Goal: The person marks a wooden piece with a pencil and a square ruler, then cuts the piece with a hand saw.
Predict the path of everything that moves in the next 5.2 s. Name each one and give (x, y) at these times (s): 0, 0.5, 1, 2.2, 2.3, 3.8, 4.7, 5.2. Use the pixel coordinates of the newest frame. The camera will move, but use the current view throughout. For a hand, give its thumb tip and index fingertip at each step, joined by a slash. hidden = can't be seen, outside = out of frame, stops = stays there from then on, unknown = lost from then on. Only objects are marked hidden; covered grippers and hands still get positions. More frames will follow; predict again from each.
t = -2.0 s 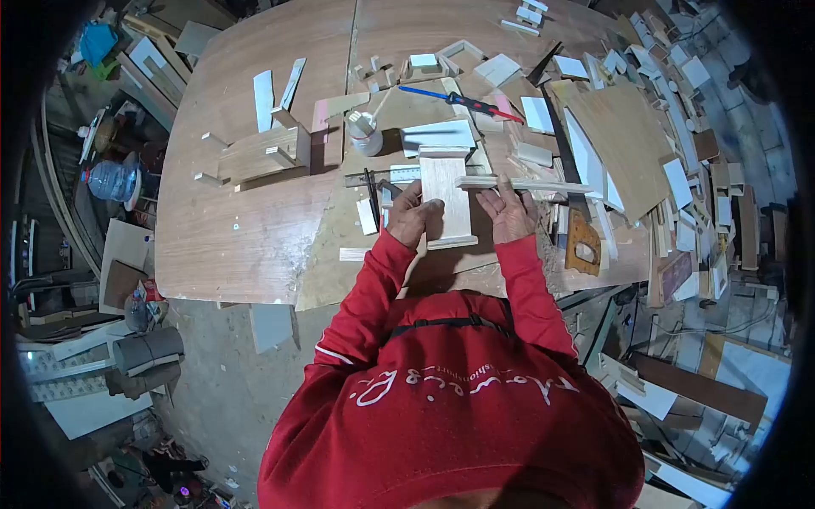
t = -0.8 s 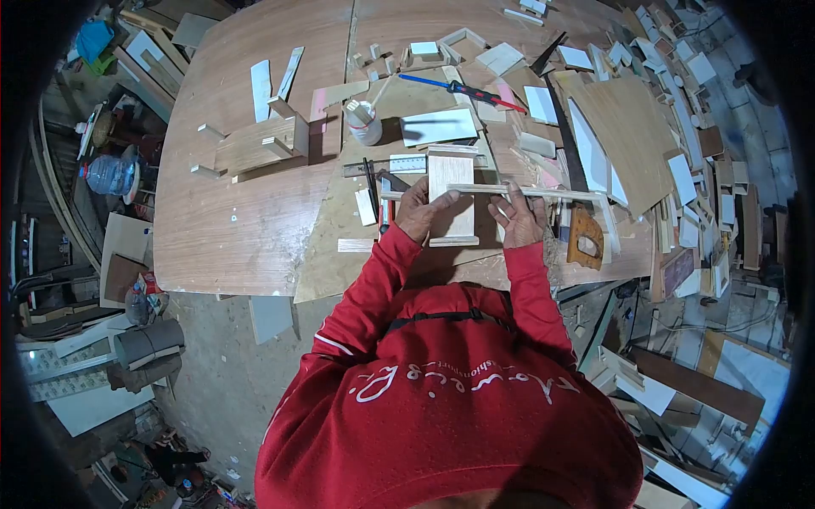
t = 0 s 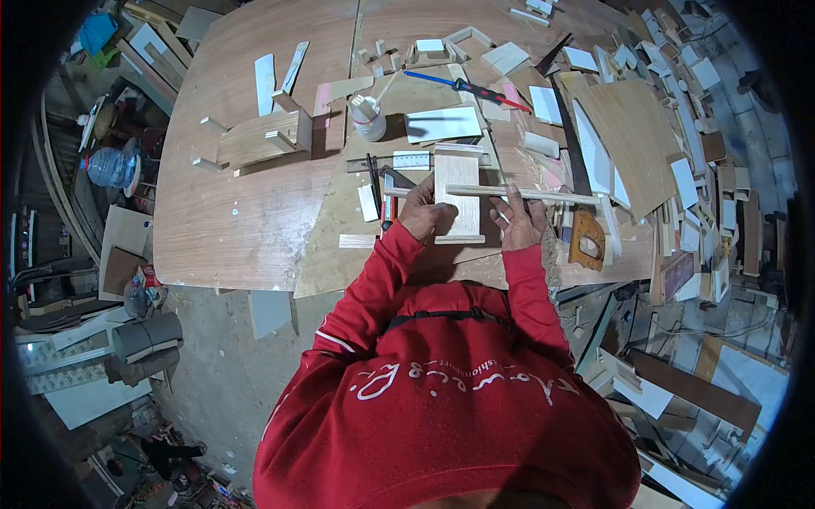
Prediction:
left hand: (446, 211)/(456, 182) (447, 208)/(457, 181) (451, 205)/(458, 178) (445, 210)/(457, 185) (445, 210)/(456, 184) (444, 202)/(457, 179) (449, 202)/(461, 183) (442, 191)/(456, 174)

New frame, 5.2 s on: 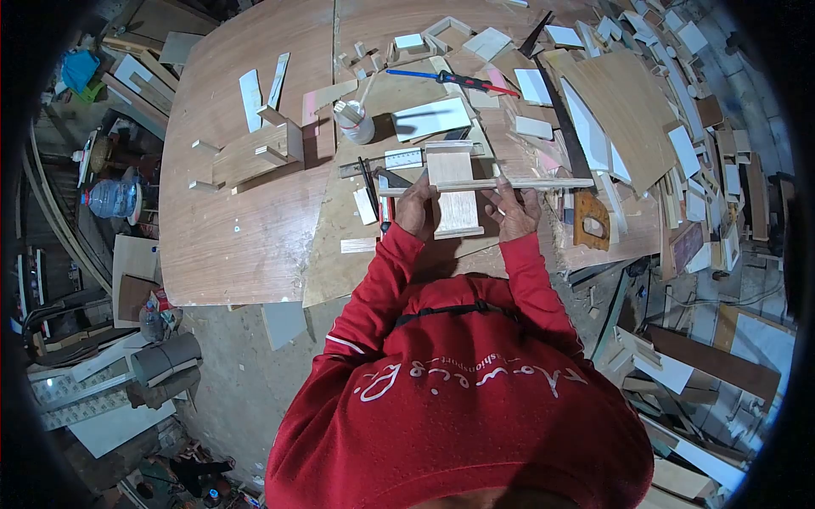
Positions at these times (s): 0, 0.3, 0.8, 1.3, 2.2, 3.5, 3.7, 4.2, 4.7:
wooden panel with end rails: (452, 191) (452, 191) (453, 191) (453, 191) (418, 187) (317, 217) (329, 207) (416, 183) (437, 180)
long wooden strip: (517, 183) (518, 184) (518, 183) (518, 184) (492, 167) (381, 139) (396, 136) (499, 149) (527, 139)
black pencil: (369, 183) (369, 183) (369, 183) (369, 183) (369, 183) (387, 173) (390, 171) (530, 226) (519, 203)
left hand: (434, 186)/(448, 168) (433, 186)/(446, 171) (434, 187)/(447, 172) (437, 179)/(448, 169) (410, 179)/(413, 172) (294, 218)/(302, 203) (305, 206)/(316, 193) (399, 171)/(413, 172) (412, 168)/(420, 168)
right hand: (501, 179)/(511, 179) (501, 179)/(511, 180) (502, 178)/(512, 180) (502, 178)/(511, 179) (471, 201)/(481, 184) (358, 166)/(366, 157) (407, 157)/(408, 153) (550, 213)/(546, 211) (527, 198)/(517, 193)

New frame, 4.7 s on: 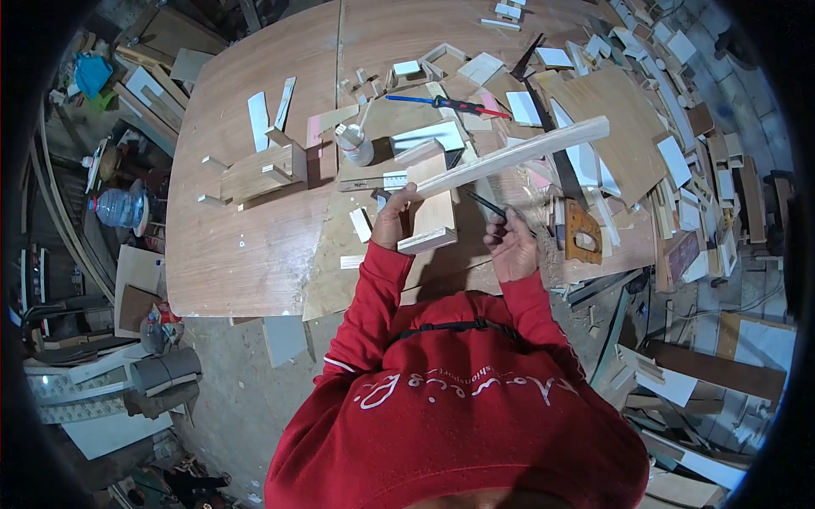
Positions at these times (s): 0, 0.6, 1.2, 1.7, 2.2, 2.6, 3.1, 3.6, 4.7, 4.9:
wooden panel with end rails: (429, 197) (429, 197) (431, 198) (430, 199) (432, 202) (431, 202) (432, 203) (430, 200) (430, 213) (430, 215)
long wooden strip: (512, 157) (509, 155) (511, 159) (509, 159) (511, 166) (506, 164) (511, 168) (507, 163) (494, 187) (493, 192)
black pencil: (499, 213) (484, 206) (483, 209) (482, 210) (483, 212) (481, 216) (483, 214) (485, 215) (535, 204) (533, 208)
left hand: (405, 186)/(413, 186) (408, 183)/(414, 186) (410, 187)/(415, 186) (409, 189)/(414, 187) (413, 192)/(415, 192) (409, 191)/(417, 194) (416, 193)/(417, 193) (411, 187)/(418, 189) (415, 205)/(424, 193) (420, 219)/(428, 200)
right hand: (513, 212)/(505, 208) (502, 210)/(493, 207) (501, 212)/(492, 210) (499, 213)/(490, 209) (499, 214)/(489, 212) (498, 220)/(488, 217) (501, 219)/(491, 214) (505, 218)/(492, 217) (532, 172)/(539, 169) (531, 176)/(539, 181)

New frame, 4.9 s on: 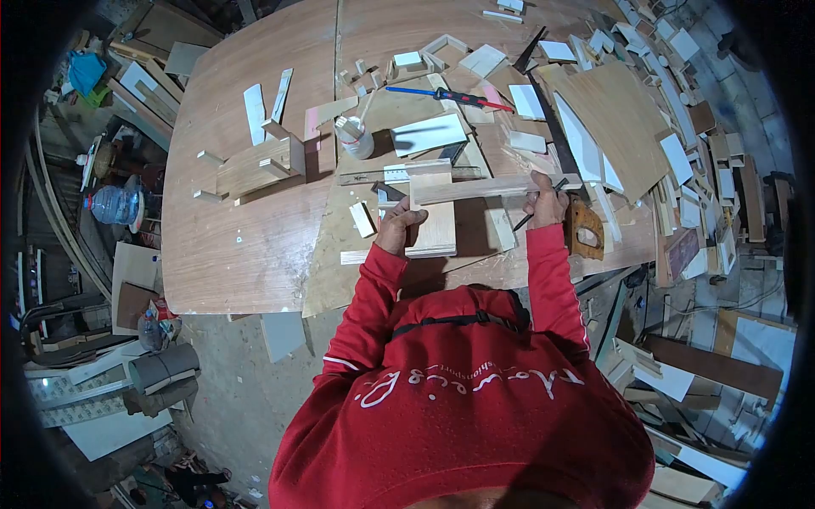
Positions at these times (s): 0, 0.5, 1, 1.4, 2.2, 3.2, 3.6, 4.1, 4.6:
wooden panel with end rails: (433, 210) (376, 218) (341, 224) (331, 225) (320, 222) (336, 225) stops
long wooden strip: (497, 187) (500, 189) (496, 193) (496, 200) (492, 203) (477, 206) (474, 204) (441, 173) (467, 220)
black pencil: (540, 205) (539, 218) (532, 224) (534, 228) (531, 234) (519, 230) (519, 234) (490, 248) (551, 247)
left hand: (423, 214)/(431, 194) (369, 225)/(369, 205) (327, 228)/(325, 217) (319, 227)/(318, 217) (308, 223)/(307, 216) (329, 231)/(320, 219) (326, 217)/(312, 206) (454, 172)/(442, 154) (479, 220)/(479, 198)
right hand: (536, 172)/(544, 176) (548, 185)/(544, 186) (547, 191)/(541, 188) (550, 196)/(544, 195) (547, 198)/(539, 200) (528, 196)/(521, 197) (531, 196)/(525, 202) (500, 195)/(491, 202) (534, 218)/(534, 233)

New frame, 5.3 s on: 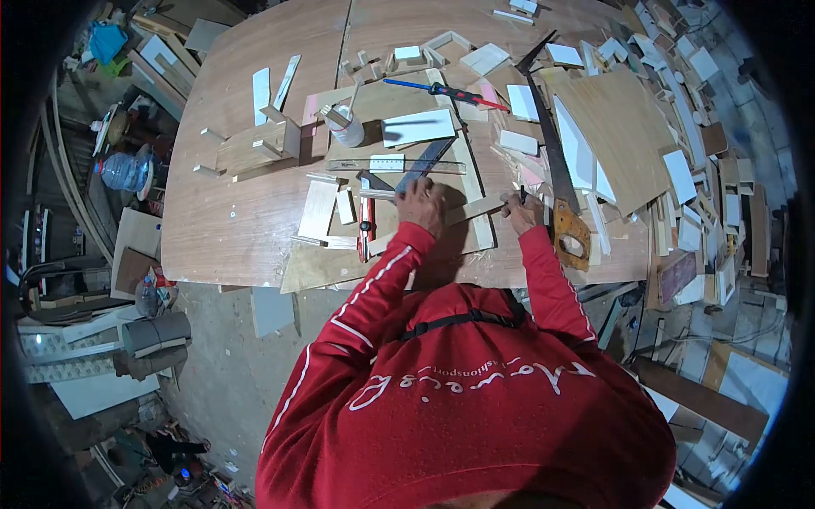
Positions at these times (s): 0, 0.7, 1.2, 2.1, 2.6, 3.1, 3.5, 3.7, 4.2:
long wooden strip: (448, 218) (424, 224) (424, 224) (424, 224) (424, 224) (424, 224) (424, 224) (424, 224) (437, 217)
black pencil: (522, 197) (489, 179) (456, 175) (447, 157) (461, 157) (510, 176) (535, 211) (537, 230) (527, 277)
metal try square: (423, 167) (423, 167) (423, 167) (428, 165) (441, 165) (483, 177) (505, 208) (508, 205) (520, 214)
short pinkish wooden block: (377, 193) (376, 191) (382, 198) (395, 215) stops
left hand: (442, 209)/(442, 192) (410, 184)/(399, 178) (417, 181)/(410, 175) (382, 221)/(363, 208) (371, 207)/(361, 197) (413, 200)/(404, 183) (486, 255)/(488, 234) (486, 254)/(494, 232) (428, 233)/(425, 210)
right hand: (509, 192)/(505, 203) (479, 187)/(486, 184) (440, 183)/(450, 189) (428, 168)/(435, 174) (441, 167)/(445, 172) (486, 181)/(489, 189) (511, 210)/(515, 222) (517, 222)/(514, 229) (521, 248)/(516, 251)

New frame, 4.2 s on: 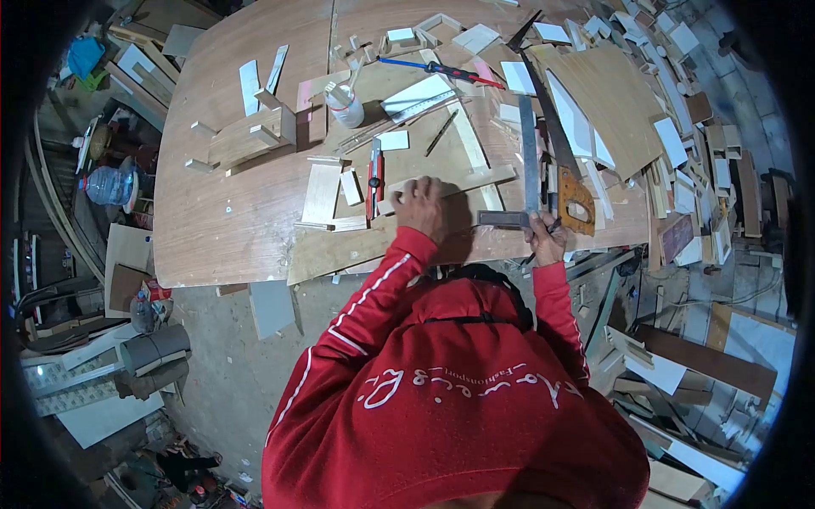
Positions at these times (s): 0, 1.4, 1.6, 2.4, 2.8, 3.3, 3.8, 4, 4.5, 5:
long wooden strip: (450, 188) (458, 193) (458, 193) (458, 193) (458, 193) (469, 191) (454, 201) (452, 202) (455, 210) (464, 208)
black pencil: (542, 242) (533, 230) (531, 233) (539, 239) (540, 247) (543, 263) (544, 254) (540, 248) (538, 240) (527, 233)
metal try square: (530, 181) (518, 174) (515, 175) (526, 181) (532, 188) (539, 204) (533, 198) (531, 195) (528, 192) (511, 184)
small pale wooden block: (352, 187) (352, 187) (346, 176) hidden hidden (406, 167) stops
short flat wooden slat: (349, 224) (350, 220) hidden hidden hidden (410, 174) stops
left hand: (440, 206)/(436, 183) (369, 226)/(368, 203) (361, 188)/(342, 178) (411, 179)/(408, 160) (424, 171)/(422, 144) (464, 201)/(468, 181) (471, 199)/(475, 184) (473, 201)/(476, 188) (482, 203)/(477, 192) (484, 213)/(480, 191)
right hand: (534, 214)/(529, 217) (522, 205)/(520, 208) (520, 207)/(517, 211) (527, 213)/(525, 215) (530, 220)/(528, 222) (538, 237)/(536, 238) (535, 227)/(531, 231) (532, 221)/(527, 225) (529, 215)/(525, 222) (512, 209)/(509, 213)

